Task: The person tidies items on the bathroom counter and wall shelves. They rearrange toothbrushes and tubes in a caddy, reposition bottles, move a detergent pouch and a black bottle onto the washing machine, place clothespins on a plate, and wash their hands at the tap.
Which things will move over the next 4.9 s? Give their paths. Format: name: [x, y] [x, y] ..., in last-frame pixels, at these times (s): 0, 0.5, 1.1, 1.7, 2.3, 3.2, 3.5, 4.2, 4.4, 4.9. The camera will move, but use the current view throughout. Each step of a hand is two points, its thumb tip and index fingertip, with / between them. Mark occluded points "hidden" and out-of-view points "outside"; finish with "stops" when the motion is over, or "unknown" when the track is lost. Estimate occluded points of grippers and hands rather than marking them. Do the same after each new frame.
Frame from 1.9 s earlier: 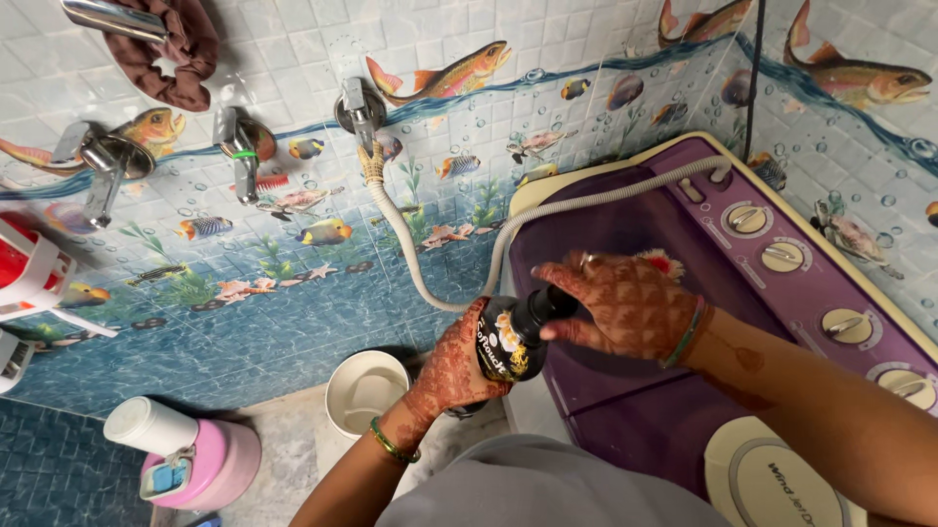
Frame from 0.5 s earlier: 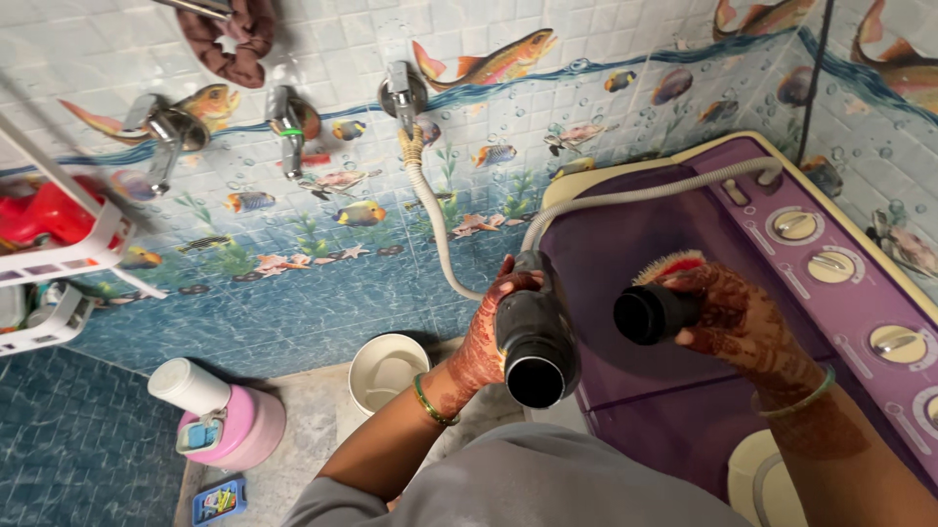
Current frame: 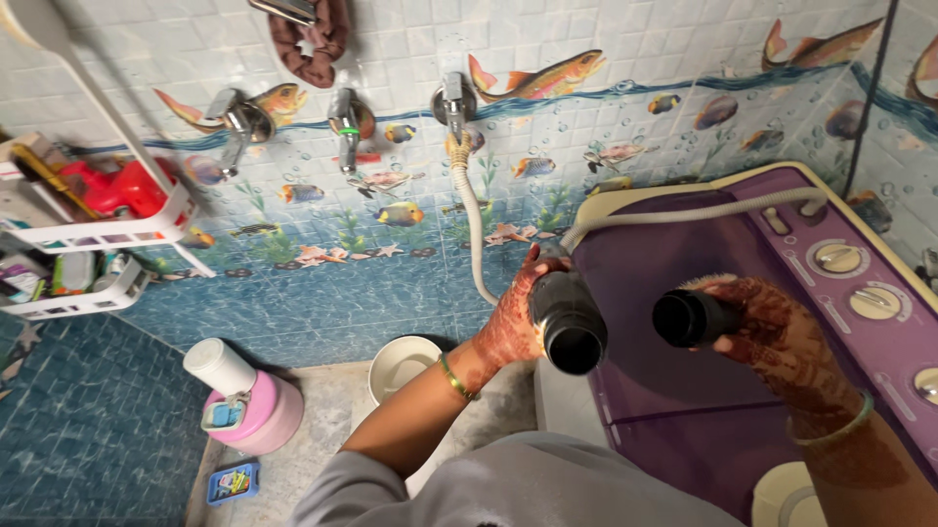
black Softouch bottle: [563, 303] [550, 296] [637, 413] [661, 427] [567, 361] [558, 357] [551, 360] [546, 363] [541, 363] [553, 359]
black bottle cap: [692, 318] [701, 315] [734, 324] [752, 335] [668, 346] [663, 353] [648, 353] [622, 346] [609, 330] [602, 296]
left hand: [580, 346]/[555, 268] [562, 334]/[540, 264] [637, 448]/[619, 369] [631, 455]/[628, 337] [575, 398]/[575, 303] [561, 395]/[568, 308] [553, 395]/[561, 308] [549, 399]/[545, 310] [542, 399]/[545, 307] [569, 391]/[541, 299]
right hand: [722, 345]/[714, 295] [731, 342]/[725, 299] [766, 353]/[762, 304] [782, 366]/[791, 308] [709, 373]/[682, 333] [679, 378]/[670, 328] [666, 383]/[654, 338] [606, 327]/[629, 331] [588, 342]/[600, 288] [561, 298]/[578, 288]

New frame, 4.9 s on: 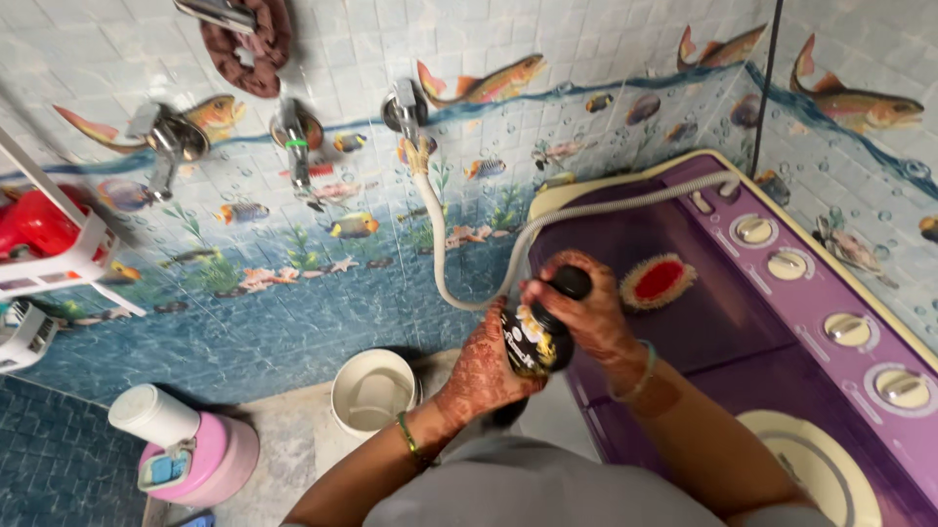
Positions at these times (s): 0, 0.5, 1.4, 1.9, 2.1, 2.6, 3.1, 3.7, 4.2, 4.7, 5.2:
black Softouch bottle: [528, 351] [537, 364] [537, 326] [543, 317] [541, 324] [556, 304] [667, 291] [773, 262] [788, 258] stops
black bottle cap: [569, 285] [575, 302] [583, 271] [595, 264] [596, 260] [610, 249] [748, 210] [850, 192] [861, 193] hidden hidden
left hand: [546, 380]/[509, 295] [552, 403]/[536, 304] [552, 356]/[511, 285] [557, 362]/[524, 285] [548, 363]/[532, 281] [566, 339]/[523, 264] [641, 354]/[600, 243] [568, 364]/[562, 317] [534, 369]/[532, 332] [394, 355]/[395, 318] [115, 363]/[98, 332]
right hand: [531, 292]/[545, 280] [540, 318]/[554, 302] [539, 267]/[556, 263] [557, 263]/[564, 256] [562, 273]/[567, 260] [578, 264]/[599, 232] [637, 329]/[673, 300] [743, 294]/[777, 263] [733, 311]/[791, 276] [661, 295]/[746, 281] [303, 367]/[328, 312]

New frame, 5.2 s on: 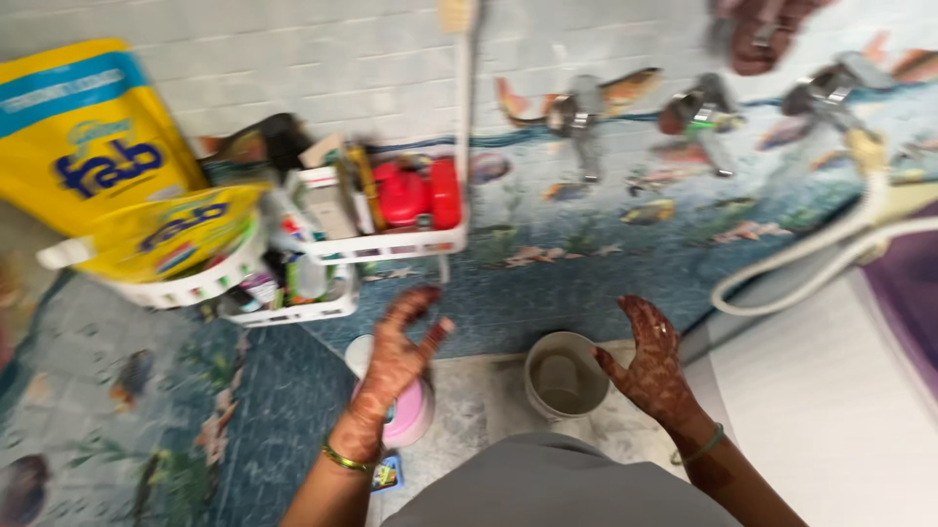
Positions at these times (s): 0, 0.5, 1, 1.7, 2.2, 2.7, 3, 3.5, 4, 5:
yellow Fab detergent pouch: [169, 234] [203, 222] [229, 223] [232, 212] [516, 259] [785, 294] outside outside outside outside
left hand: [448, 325]/[435, 293] [169, 242]/[93, 233] [198, 261]/[188, 246] [174, 261]/[151, 247] [448, 292]/[448, 276] [675, 309]/[669, 281] [787, 361]/[783, 330] [828, 375]/[819, 350] [794, 373]/[782, 352] [793, 383]/[783, 360]
right hand: [595, 352]/[623, 300] [542, 376]/[542, 324] [524, 399]/[506, 350] [516, 393]/[497, 346] [534, 362]/[536, 329] [745, 373]/[744, 355] outside outside outside outside

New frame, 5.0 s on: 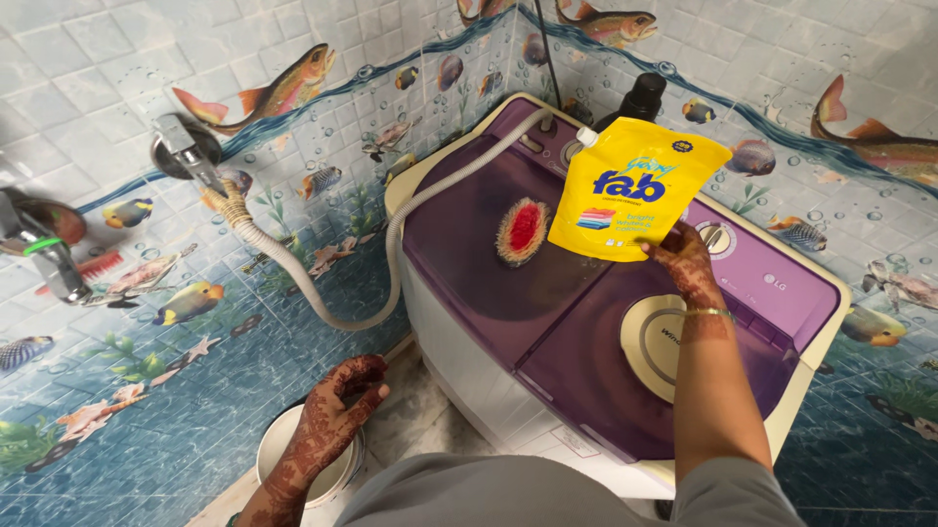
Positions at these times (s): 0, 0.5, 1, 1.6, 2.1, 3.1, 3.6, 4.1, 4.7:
yellow Fab detergent pouch: [630, 190] [646, 170] stops
yellow Fab Front Load pouch with blue band: hidden hidden hidden hidden hidden hidden outside [129, 451] [186, 401]
left hand: [384, 389]/[382, 366] [347, 412]/[346, 385] outside unknown
right hand: [642, 246]/[657, 221] [627, 279]/[676, 267] [292, 458]/[309, 420] outside outside outside outside outside [213, 505]/[215, 462]

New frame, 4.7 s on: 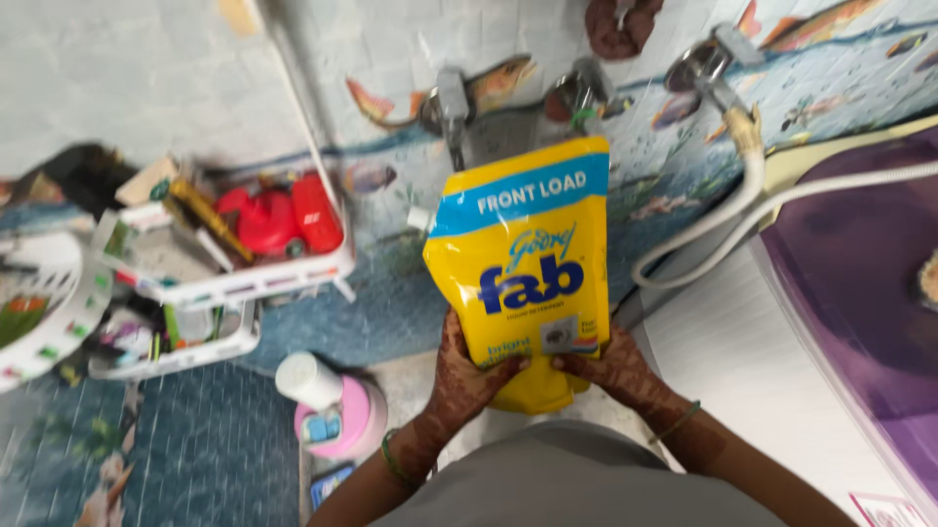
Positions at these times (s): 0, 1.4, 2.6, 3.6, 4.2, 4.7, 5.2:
yellow Fab Front Load pouch with blue band: [528, 275] outside outside stops
left hand: [525, 361]/[485, 301] outside/[912, 294] outside [578, 148]/[574, 97] [618, 164]/[609, 95] [617, 154]/[614, 94] [585, 200]/[591, 195]
right hand: [558, 366]/[553, 334] [925, 395]/outside outside [588, 233]/[577, 219] [560, 203]/[549, 192] [561, 206]/[549, 199] [570, 179]/[561, 179]

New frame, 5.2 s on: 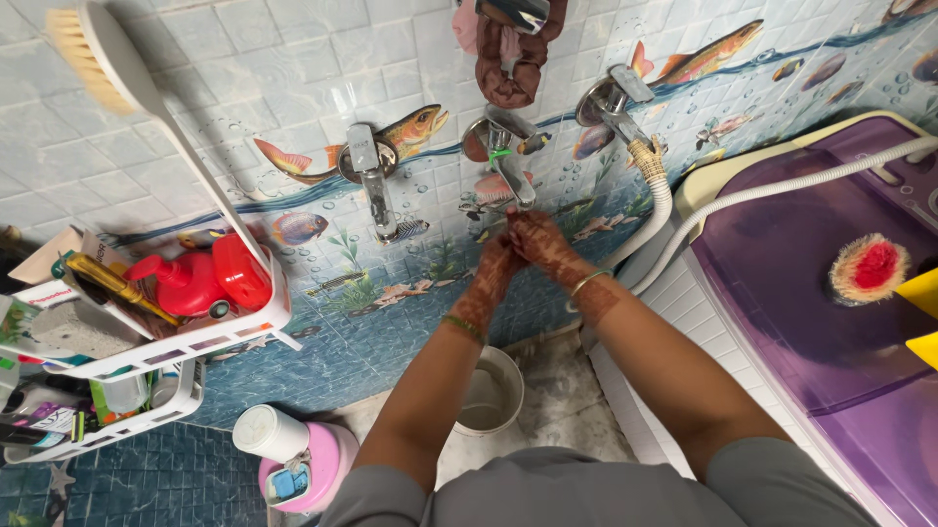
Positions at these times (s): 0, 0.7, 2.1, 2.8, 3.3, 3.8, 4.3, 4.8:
left hand: [526, 227]/[532, 222] [488, 201]/[491, 217] [546, 262]/[559, 264] [573, 335]/[582, 327] [537, 352]/[561, 323] [466, 365]/[479, 341] [460, 375]/[471, 351] [464, 373]/[473, 350]
right hand: [507, 209]/[499, 210] [508, 221]/[500, 231] [523, 307]/[527, 268] [551, 350]/[539, 325] [557, 286]/[551, 268] [532, 161]/[511, 119] [535, 160]/[509, 122] [546, 159]/[514, 117]

